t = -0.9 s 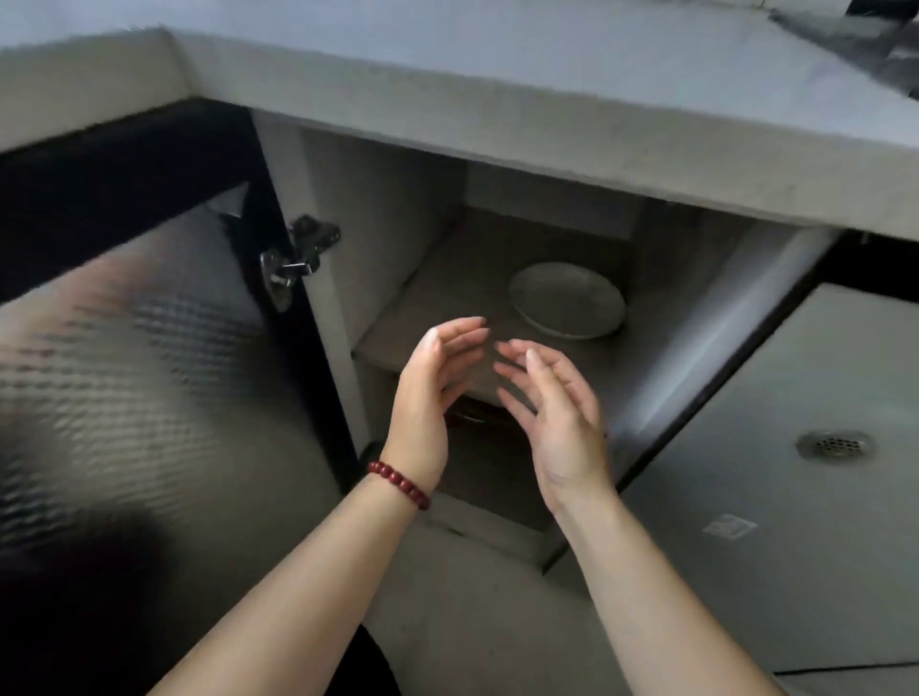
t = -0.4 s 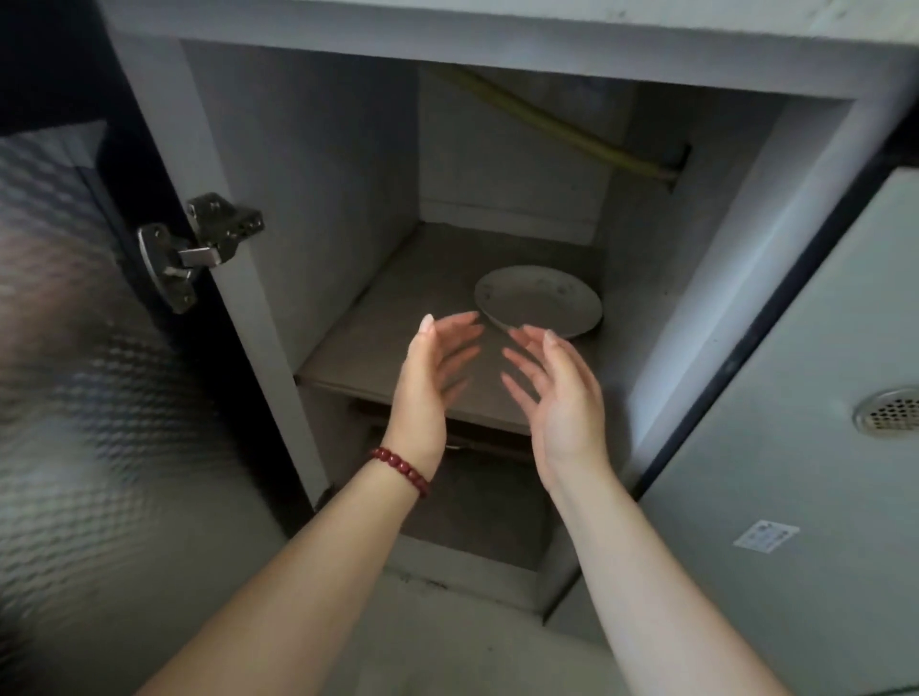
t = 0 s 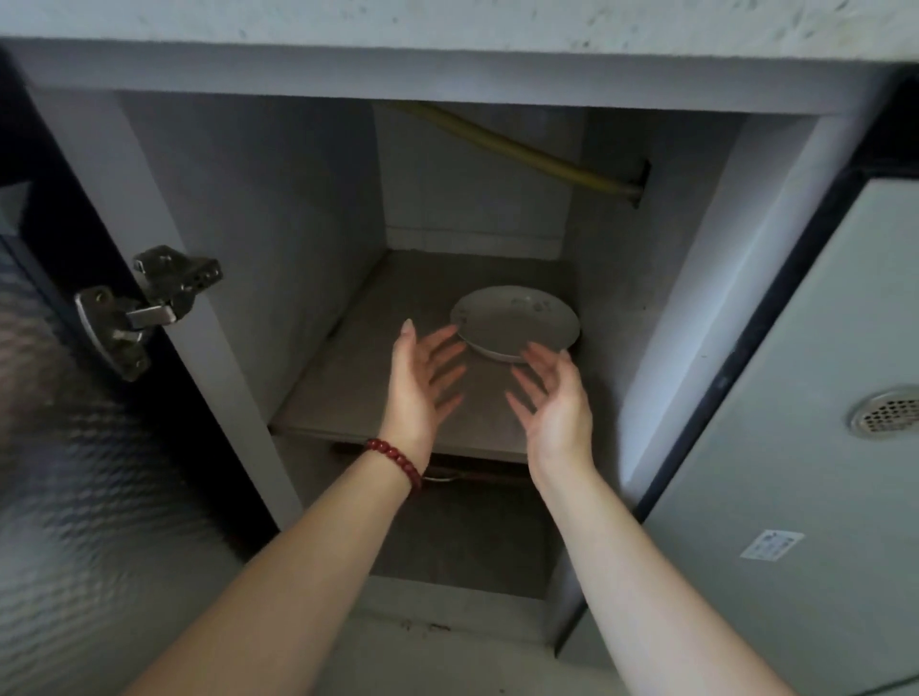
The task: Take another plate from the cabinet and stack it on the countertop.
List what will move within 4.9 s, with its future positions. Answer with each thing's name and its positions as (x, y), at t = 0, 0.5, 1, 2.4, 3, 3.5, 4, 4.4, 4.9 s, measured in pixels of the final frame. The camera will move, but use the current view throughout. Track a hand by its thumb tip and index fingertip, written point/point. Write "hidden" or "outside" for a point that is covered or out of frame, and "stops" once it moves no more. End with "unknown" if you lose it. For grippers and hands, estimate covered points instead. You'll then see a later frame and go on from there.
white plate with pink flowers: (515, 321) (515, 321) (515, 321) (490, 358) (481, 370) (479, 369) (469, 383) (467, 393) (454, 399)
left hand: (408, 320)/(460, 321) (433, 307)/(474, 313) (481, 326)/(491, 317) (486, 431)/(498, 400) (458, 388)/(460, 355) (372, 318)/(408, 331) (358, 329)/(386, 350) (356, 339)/(388, 362) (325, 335)/(364, 365)
right hand: (558, 355)/(530, 338) (566, 355)/(543, 336) (580, 353)/(556, 338) (581, 377)/(541, 355) (567, 378)/(542, 356) (560, 366)/(552, 351) (566, 373)/(564, 364) (560, 374)/(548, 371) (557, 376)/(554, 370)

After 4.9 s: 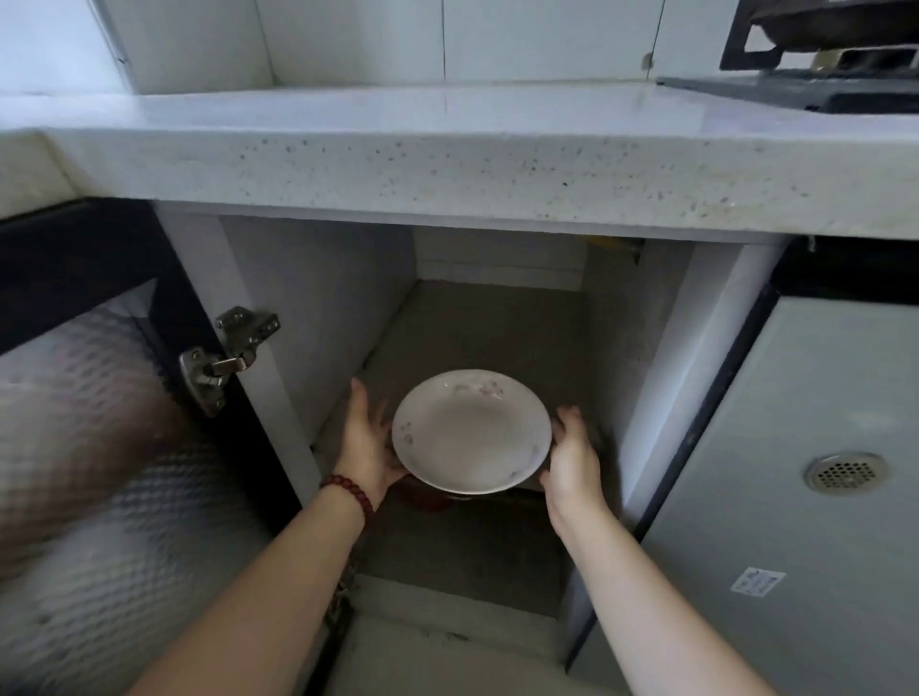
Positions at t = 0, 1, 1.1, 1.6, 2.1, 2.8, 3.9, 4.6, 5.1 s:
white plate with pink flowers: (471, 431) (286, 296) hidden hidden hidden hidden hidden hidden hidden
right hand: (563, 413)/(564, 406) (641, 213)/(586, 262) (677, 24)/(589, 150) unknown

